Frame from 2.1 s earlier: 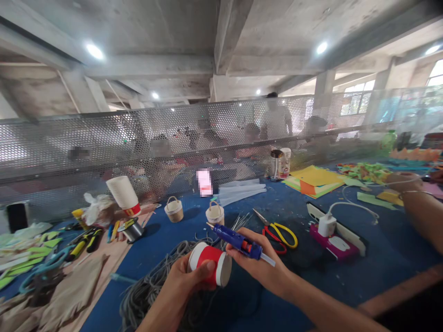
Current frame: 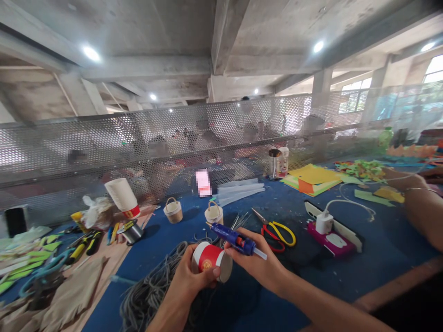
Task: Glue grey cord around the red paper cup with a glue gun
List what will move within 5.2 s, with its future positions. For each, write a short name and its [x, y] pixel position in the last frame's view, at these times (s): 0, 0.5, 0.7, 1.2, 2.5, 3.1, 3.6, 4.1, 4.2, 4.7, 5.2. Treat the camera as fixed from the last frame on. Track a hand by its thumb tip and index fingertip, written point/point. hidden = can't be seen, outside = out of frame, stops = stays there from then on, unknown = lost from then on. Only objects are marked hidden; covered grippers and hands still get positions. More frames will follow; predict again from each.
red and white paper cup: [213, 262] [212, 262] [213, 262] [213, 264] [210, 253] [209, 252] [198, 233] [202, 243] [202, 245] [208, 250] [212, 250]
blue glue gun: [234, 240] [233, 240] [234, 240] [236, 231] [241, 230] [241, 229] [233, 216] [232, 222] [233, 222] [230, 220] [229, 220]
left hand: [222, 263]/[207, 250] [222, 262]/[207, 250] [220, 261]/[207, 250] [212, 252]/[212, 249] [209, 248]/[209, 242] [212, 249]/[209, 241] [204, 232]/[201, 226] [204, 238]/[203, 237] [205, 238]/[203, 237] [215, 249]/[209, 248] [226, 260]/[211, 241]
right hand: [227, 249]/[228, 247] [228, 252]/[229, 250] [227, 251]/[228, 247] [226, 248]/[227, 248] [229, 240]/[231, 236] [228, 242]/[228, 241] [223, 229]/[223, 225] [221, 233]/[224, 231] [221, 232]/[223, 230] [220, 231]/[223, 230] [222, 229]/[225, 227]

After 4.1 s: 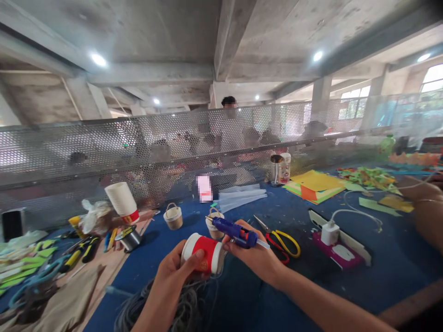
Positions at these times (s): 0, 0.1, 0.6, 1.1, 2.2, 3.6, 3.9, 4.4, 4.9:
red and white paper cup: [204, 254] [203, 255] [209, 261] [213, 261] [208, 254] [205, 255] [206, 257] [207, 263] [210, 268]
blue glue gun: [235, 231] [236, 231] [232, 229] [231, 229] [227, 235] [233, 241] [233, 237] [236, 227] [237, 224]
left hand: [205, 249]/[204, 247] [206, 249]/[204, 247] [217, 260]/[210, 259] [228, 273]/[212, 251] [210, 248]/[200, 233] [220, 261]/[210, 253] [220, 261]/[208, 256] [222, 266]/[208, 261] [222, 270]/[206, 264]
right hand: [224, 244]/[226, 241] [224, 243]/[226, 240] [223, 241]/[225, 240] [224, 238]/[227, 236] [222, 246]/[225, 235] [221, 253]/[225, 251] [223, 246]/[223, 244] [226, 234]/[229, 235] [231, 232]/[230, 237]

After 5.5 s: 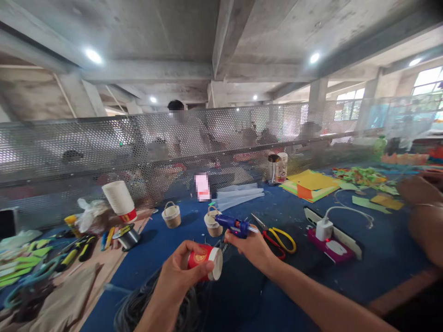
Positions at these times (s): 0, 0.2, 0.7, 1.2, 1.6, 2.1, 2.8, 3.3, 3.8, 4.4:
red and white paper cup: [204, 260] [204, 261] [208, 266] [204, 261] [200, 258] [209, 267] [205, 263] [202, 260] [201, 258] [198, 253]
left hand: [214, 260]/[200, 256] [215, 261]/[201, 257] [216, 265]/[202, 258] [207, 256]/[195, 251] [205, 253]/[192, 249] [218, 266]/[204, 259] [209, 257]/[198, 253] [205, 251]/[193, 249] [204, 250]/[192, 248] [209, 254]/[194, 250]
right hand: [227, 233]/[227, 239] [229, 228]/[229, 233] [228, 228]/[228, 231] [225, 235]/[227, 237] [226, 233]/[228, 234] [229, 228]/[230, 229] [227, 235]/[229, 236] [225, 240]/[227, 237] [225, 235]/[227, 231] [226, 234]/[224, 233]

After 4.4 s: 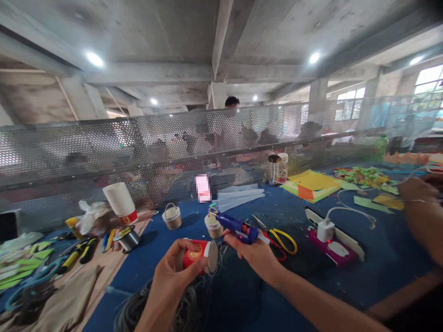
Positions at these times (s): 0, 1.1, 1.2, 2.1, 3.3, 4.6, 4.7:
red and white paper cup: [198, 255] [200, 257] [200, 257] [203, 261] [189, 248] [181, 244] [181, 244]
blue glue gun: [237, 228] [229, 238] [228, 238] [224, 243] [232, 237] [229, 246] [229, 246]
left hand: [209, 256]/[194, 252] [204, 250]/[195, 240] [204, 250]/[196, 240] [206, 249]/[203, 243] [196, 246]/[185, 237] [189, 243]/[177, 235] [190, 243]/[178, 235]
right hand: [226, 236]/[224, 235] [220, 252]/[222, 245] [219, 255]/[221, 248] [220, 256]/[222, 252] [223, 247]/[227, 246] [222, 256]/[234, 261] [223, 255]/[234, 261]

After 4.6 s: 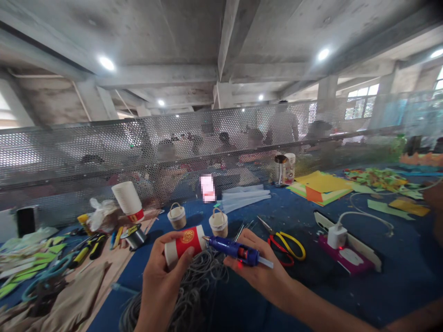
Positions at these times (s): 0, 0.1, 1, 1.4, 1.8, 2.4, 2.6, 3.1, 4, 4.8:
left hand: [193, 244]/[182, 236] [194, 245]/[182, 236] [197, 248]/[185, 238] [197, 248]/[186, 239] [198, 249]/[186, 240] [196, 249]/[186, 242] [195, 247]/[186, 241] [195, 246]/[184, 238] [196, 246]/[184, 238] [197, 248]/[189, 242]
right hand: [227, 260]/[238, 265] [227, 259]/[239, 265] [229, 255]/[241, 262] [229, 254]/[241, 260] [230, 252]/[242, 257] [229, 252]/[240, 257] [229, 254]/[239, 258] [229, 256]/[239, 259] [229, 255]/[241, 259] [231, 251]/[242, 256]

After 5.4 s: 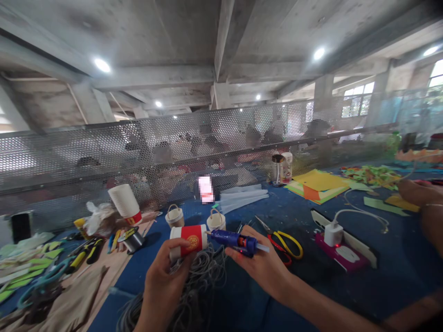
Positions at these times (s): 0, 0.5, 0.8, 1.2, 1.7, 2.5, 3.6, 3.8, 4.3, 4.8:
red and white paper cup: [189, 241] [190, 241] [191, 240] [191, 241] [193, 243] [196, 248] [206, 262] [208, 265] stops
blue glue gun: [234, 241] [235, 239] [235, 238] [243, 228] [248, 219] hidden hidden hidden hidden hidden
bundle of grey cord: [194, 289] [194, 289] [194, 289] [194, 289] [194, 289] [195, 300] [147, 307] [149, 306] [147, 307] [145, 307]
left hand: [195, 251]/[187, 245] [196, 252]/[188, 246] [196, 254]/[189, 247] [198, 252]/[189, 245] [200, 252]/[191, 244] [203, 253]/[192, 245] [211, 263]/[206, 253] [215, 265]/[209, 258] [214, 265]/[209, 260] [214, 265]/[206, 261]
right hand: [230, 248]/[242, 254] [231, 248]/[244, 252] [230, 247]/[244, 251] [234, 237]/[238, 241] [255, 232]/[251, 218] [240, 243]/[234, 233] [229, 257]/[222, 254] [229, 255]/[223, 253] [231, 248]/[230, 251] [232, 247]/[231, 251]

